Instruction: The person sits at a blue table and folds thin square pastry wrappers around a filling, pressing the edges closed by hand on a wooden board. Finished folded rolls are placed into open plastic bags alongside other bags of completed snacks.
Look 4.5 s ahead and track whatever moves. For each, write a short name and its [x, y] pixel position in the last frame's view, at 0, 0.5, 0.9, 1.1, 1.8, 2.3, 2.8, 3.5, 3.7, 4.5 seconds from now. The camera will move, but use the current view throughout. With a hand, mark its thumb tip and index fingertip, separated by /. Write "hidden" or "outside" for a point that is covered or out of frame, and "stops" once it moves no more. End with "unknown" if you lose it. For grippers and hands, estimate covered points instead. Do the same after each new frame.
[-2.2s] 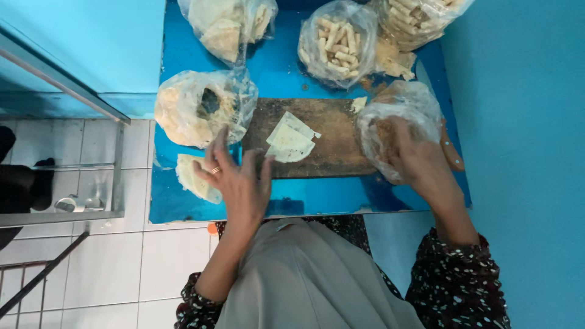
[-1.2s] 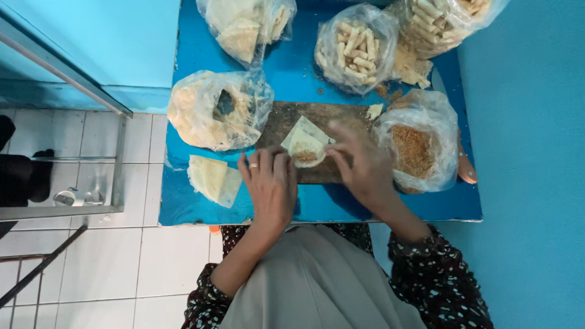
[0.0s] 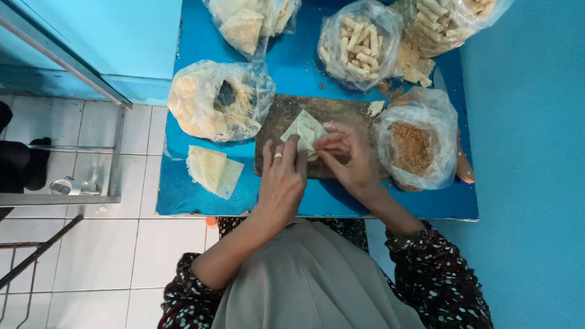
left hand: [297, 170]/[298, 151] [300, 168]/[300, 153] [302, 153]/[299, 146] [305, 151]/[303, 139] [308, 146]/[307, 138] [308, 156]/[309, 141] [304, 143]/[303, 138] [306, 147]/[307, 143] stops
right hand: [321, 153]/[328, 127] [319, 169]/[318, 147] [313, 146]/[312, 130] [313, 147]/[313, 130] [319, 140]/[318, 124] [326, 150]/[324, 125] [326, 143]/[322, 113] [319, 146]/[318, 130] [324, 154]/[314, 141] [322, 151]/[321, 139]

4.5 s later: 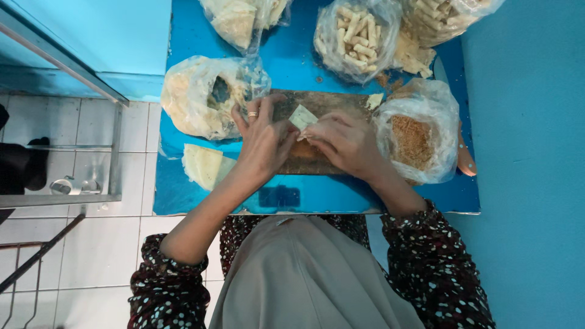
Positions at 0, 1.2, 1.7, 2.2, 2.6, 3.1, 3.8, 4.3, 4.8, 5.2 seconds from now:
pastry wrapper rolled with filling (first): [303, 131] [307, 131] [308, 129] [293, 122] [292, 121] hidden hidden hidden hidden hidden
pastry wrapper rolled with filling (second): [302, 115] [302, 115] [302, 115] [302, 115] [302, 115] [302, 115] [302, 115] [302, 115] [314, 134] [310, 133]
left hand: [295, 137]/[291, 134] [298, 137]/[295, 136] [298, 132]/[295, 131] [296, 143]/[285, 107] [291, 144]/[280, 108] [287, 144]/[278, 129] [302, 138]/[299, 129] [293, 144]/[289, 132] [302, 142]/[309, 119] [302, 147]/[307, 132]
right hand: [310, 142]/[308, 129] [311, 131]/[313, 114] [309, 135]/[312, 117] [296, 116]/[291, 97] [291, 126]/[284, 94] [373, 35]/[399, 1] [421, 152]/[429, 141] [313, 144]/[315, 129] [332, 140]/[336, 110] [325, 139]/[333, 114]

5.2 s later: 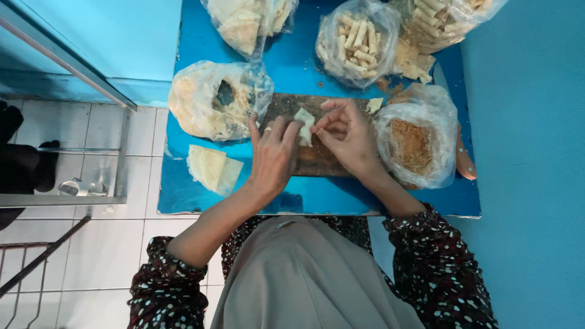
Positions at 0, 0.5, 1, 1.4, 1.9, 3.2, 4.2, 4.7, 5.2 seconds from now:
pastry wrapper rolled with filling (second): [304, 128] [304, 124] [304, 116] [303, 115] [304, 114] [299, 112] [372, 25] [374, 16] [374, 16]
small stack of pastry wrappers: [213, 169] [213, 169] [213, 169] [213, 169] [213, 169] [213, 169] [213, 169] [213, 169] [251, 166]
left hand: [295, 139]/[300, 125] [296, 135]/[292, 126] [298, 126]/[293, 120] [298, 128]/[291, 123] [301, 121]/[298, 115] [203, 154]/[181, 135] [205, 182]/[191, 166] [221, 174]/[195, 164] [255, 169]/[231, 154]
right hand: [318, 133]/[325, 108] [312, 146]/[311, 124] [312, 121]/[312, 111] [309, 125]/[313, 108] [312, 123]/[315, 111] [307, 93]/[299, 72] [391, 14]/[388, 1] [408, 1]/outside [320, 170]/[315, 131]

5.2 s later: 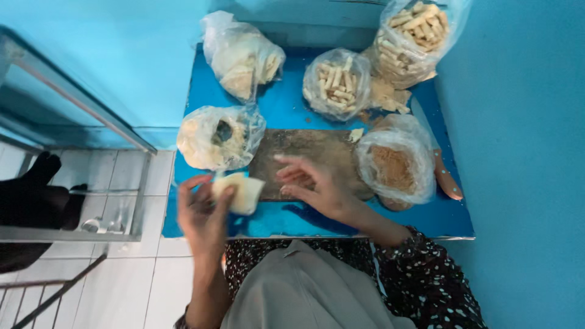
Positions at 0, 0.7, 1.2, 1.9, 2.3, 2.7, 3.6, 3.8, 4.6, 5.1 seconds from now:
small stack of pastry wrappers: [238, 193] [289, 178] [270, 187] [343, 153] [312, 130] [252, 208] [290, 170] [282, 173] [249, 179] [274, 182]
single thin pastry wrapper (first): hidden hidden hidden hidden hidden hidden hidden hidden [279, 172] [286, 193]
left hand: [230, 189]/[211, 177] [269, 182]/[262, 170] [254, 198]/[247, 182] [194, 219]/[157, 212] [221, 216]/[202, 202] [234, 214]/[223, 202] [273, 178]/[284, 169] [271, 178]/[282, 165] [262, 196]/[239, 172] [270, 183]/[274, 168]
right hand: [285, 188]/[279, 156] [316, 159]/[325, 128] [263, 187]/[257, 158] [331, 158]/[324, 133] [297, 142]/[292, 117] [257, 225]/[233, 217] [289, 174]/[280, 144] [285, 174]/[277, 153] [286, 169]/[277, 147] [285, 183]/[271, 168]

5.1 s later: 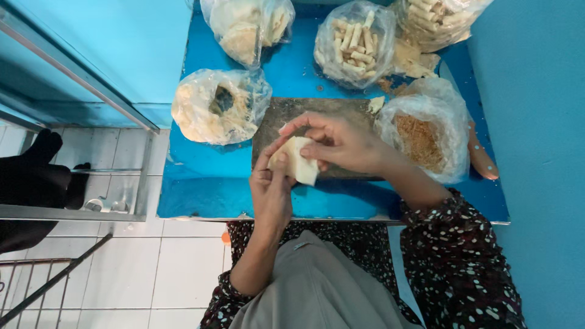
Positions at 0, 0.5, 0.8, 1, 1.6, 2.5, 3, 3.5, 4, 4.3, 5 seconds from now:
small stack of pastry wrappers: [285, 157] [257, 163] [255, 166] [264, 164] [285, 154] [272, 162] [253, 162] [267, 163] [282, 159] [248, 166] [276, 172]
single thin pastry wrapper (first): [304, 163] [296, 118] [297, 124] stops
single thin pastry wrapper (third): hidden hidden hidden hidden hidden hidden hidden hidden [309, 136] [330, 118] [307, 157]
left hand: [282, 153]/[286, 136] [243, 165]/[239, 143] [240, 169]/[233, 144] [243, 167]/[243, 140] [271, 171]/[255, 141] [254, 169]/[250, 164] [237, 167]/[235, 160] [253, 171]/[249, 159] [269, 172]/[268, 173] [230, 173]/[231, 170] [255, 172]/[258, 168]
right hand: [302, 152]/[284, 134] [309, 124]/[271, 110] [317, 131]/[287, 97] [308, 124]/[292, 92] [290, 150]/[277, 126] [313, 117]/[309, 95] [308, 149]/[290, 132] [302, 148]/[290, 121] [318, 123]/[313, 106] [322, 119]/[320, 97] [298, 166]/[286, 135]

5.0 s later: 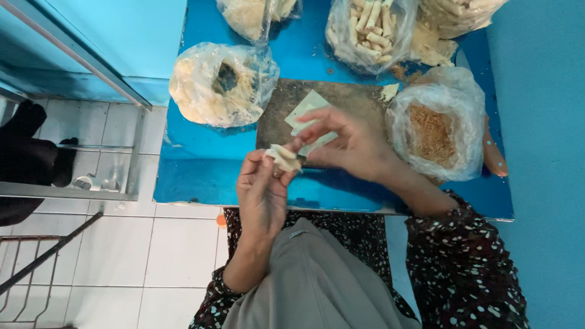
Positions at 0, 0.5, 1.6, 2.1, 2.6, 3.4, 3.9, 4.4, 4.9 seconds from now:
small stack of pastry wrappers: [283, 158] [292, 167] [324, 197] [321, 164] [319, 158] [316, 154] stops
left hand: [265, 158]/[269, 153] [279, 170]/[283, 168] [326, 208]/[320, 203] [330, 186]/[328, 172] [321, 173]/[316, 162] [309, 168]/[306, 151] [299, 164]/[296, 149] [300, 169]/[297, 156] [300, 149]/[294, 130]
right hand: [312, 154]/[302, 119] [314, 150]/[309, 129] [350, 208]/[355, 174] [341, 171]/[344, 150] [333, 169]/[333, 145] [260, 101]/[231, 92] [224, 72]/[227, 71] [224, 90]/[224, 87] [333, 113]/[301, 116]

